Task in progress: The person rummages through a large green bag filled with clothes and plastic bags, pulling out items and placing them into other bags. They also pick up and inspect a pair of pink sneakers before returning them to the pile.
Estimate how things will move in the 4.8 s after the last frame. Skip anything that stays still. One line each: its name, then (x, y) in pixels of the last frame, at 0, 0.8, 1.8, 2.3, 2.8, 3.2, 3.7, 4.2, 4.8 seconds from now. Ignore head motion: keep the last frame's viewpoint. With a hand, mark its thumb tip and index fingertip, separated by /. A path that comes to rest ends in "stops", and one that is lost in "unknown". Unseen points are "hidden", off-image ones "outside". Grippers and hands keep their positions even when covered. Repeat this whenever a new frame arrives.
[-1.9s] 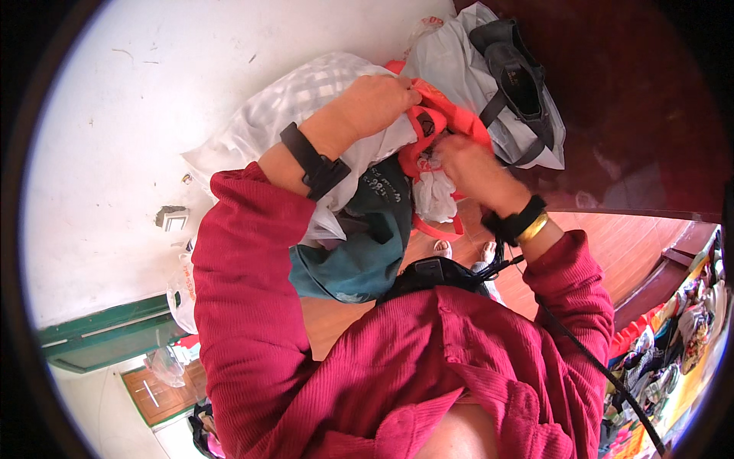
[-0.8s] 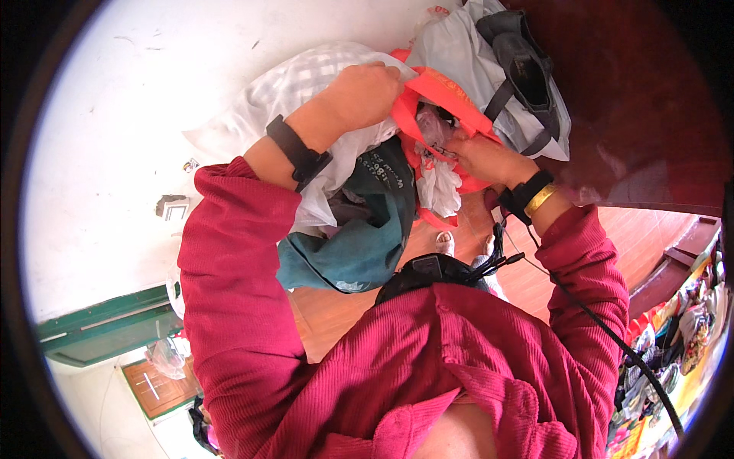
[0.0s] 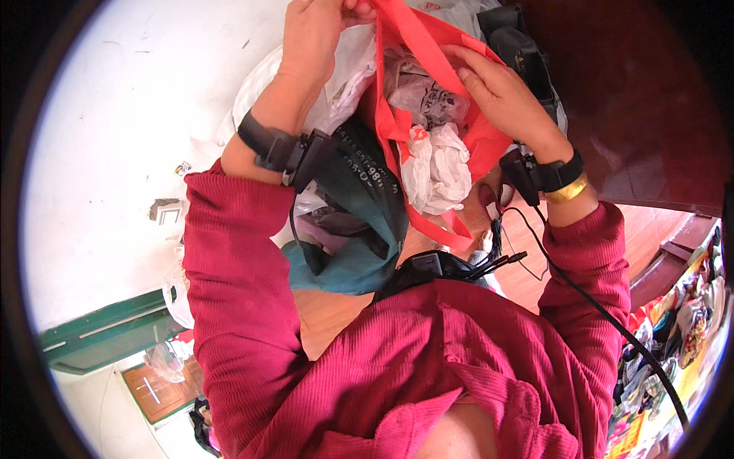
red fabric tote bag: (438, 109) (416, 90) (458, 115) (447, 111) (443, 113) (430, 111) (418, 112) stops
gray bag with black top and handles: (505, 44) (505, 44) (505, 44) (505, 44) (505, 44) (505, 44) (505, 44) (552, 103) (561, 153)
left hand: outside outside (435, 144)/(453, 133) (397, 86)/(400, 73) (364, 98)/(391, 89) (376, 97)/(390, 93) (365, 118)/(381, 109) (356, 128)/(370, 113) (353, 122)/(363, 108)
right hand: (462, 76)/(447, 52) (481, 127)/(481, 116) (493, 217)/(483, 201) (507, 214)/(500, 195) (507, 204)/(499, 181) (536, 160)/(523, 164) (496, 163)/(503, 166) (513, 156)/(510, 163) (502, 175)/(497, 180)

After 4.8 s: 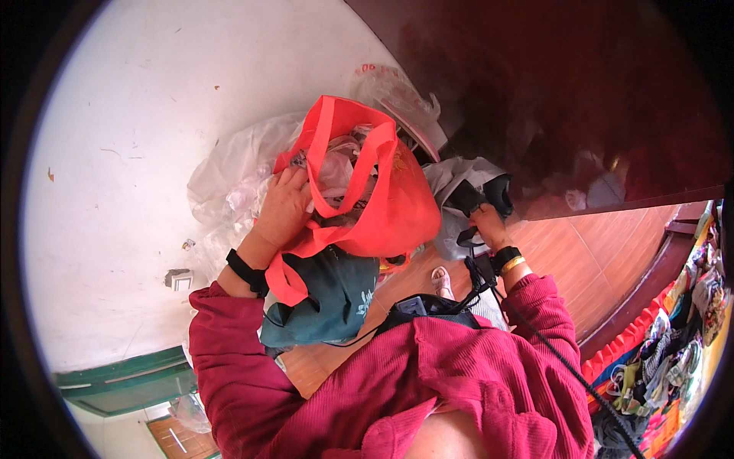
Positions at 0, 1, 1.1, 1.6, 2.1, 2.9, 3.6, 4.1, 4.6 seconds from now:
red fabric tote bag: (361, 184) (348, 190) (348, 203) (352, 211) (327, 214) (337, 233) (253, 150) (304, 144) (372, 187)
gray bag with black top and handles: (468, 197) (427, 172) (414, 172) hidden hidden hidden (456, 242) (476, 265) (469, 385)
left hand: (312, 200)/(317, 187) (330, 220)/(322, 178) (326, 221)/(323, 187) (346, 241)/(342, 239) (355, 279)/(375, 252) (385, 310)/(429, 296) (120, 139)/(113, 120) (294, 135)/(300, 107) (413, 230)/(421, 195)
right hand: (472, 211)/(469, 217) (459, 203)/(462, 201) (458, 204)/(460, 201) (436, 213)/(440, 209) (437, 215)/(440, 213) (475, 214)/(475, 216) (516, 230)/(514, 230) (522, 238)/(519, 239) (529, 261)/(525, 257)

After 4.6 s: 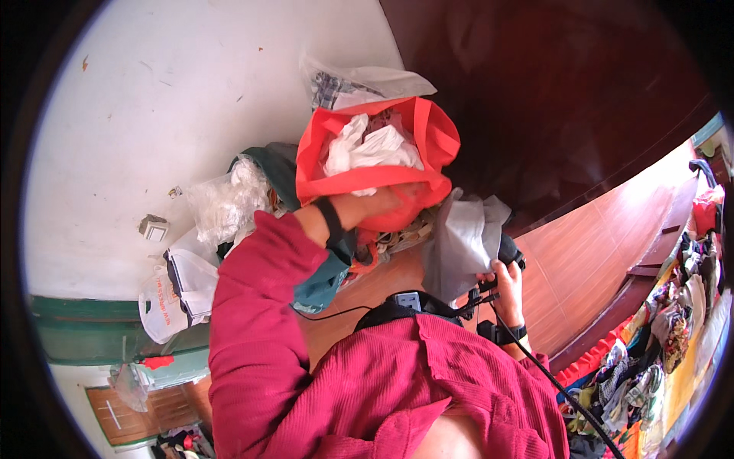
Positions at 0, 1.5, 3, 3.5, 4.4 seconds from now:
red fabric tote bag: (376, 158) (364, 66) (357, 114) stops
white plastic bag with checkered cloth: (361, 87) (361, 87) (245, 64) (399, 29) (394, 66)
gray bag with black top and handles: (470, 244) (472, 273) (415, 201) (434, 213) (407, 229)
left hand: (401, 204)/(412, 179) (406, 111)/(426, 95) (228, 72)/(214, 60) (363, 63)/(377, 34) (374, 107)/(383, 83)
right hand: (494, 259)/(491, 256) (496, 295)/(497, 293) (458, 192)/(454, 185) (472, 208)/(470, 203) (437, 222)/(438, 222)

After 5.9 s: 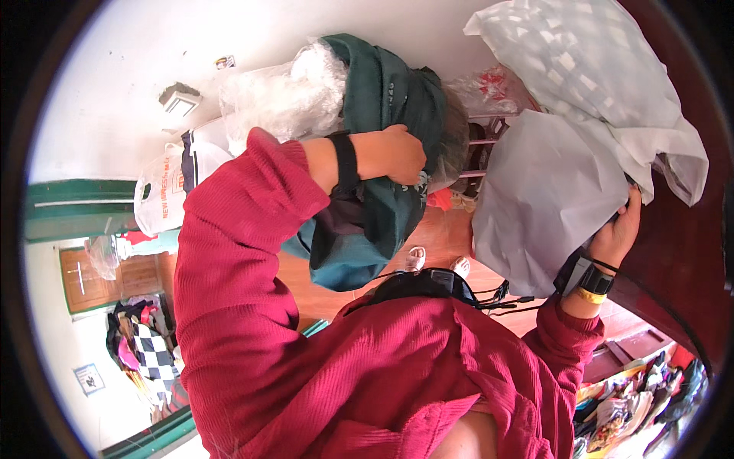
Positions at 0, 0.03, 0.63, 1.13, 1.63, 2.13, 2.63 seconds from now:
gray bag with black top and handles: (548, 201) (548, 201) (550, 202) (549, 205) (537, 202) (504, 175) (496, 187)
large dark green bag: (373, 166) (372, 167) (387, 130) (381, 146) (387, 160) (383, 154) (383, 154)
left hand: (415, 179)/(399, 169) (416, 179)/(400, 169) (453, 172)/(458, 160) (428, 182)/(447, 167) (439, 189)/(457, 173) (484, 194)/(484, 182) (470, 145)/(469, 140)
right hand: (609, 207)/(612, 188) (609, 208)/(612, 188) (606, 205)/(611, 200) (607, 211)/(611, 191) (605, 191)/(610, 181) (554, 147)/(551, 140) (548, 140)/(541, 138)

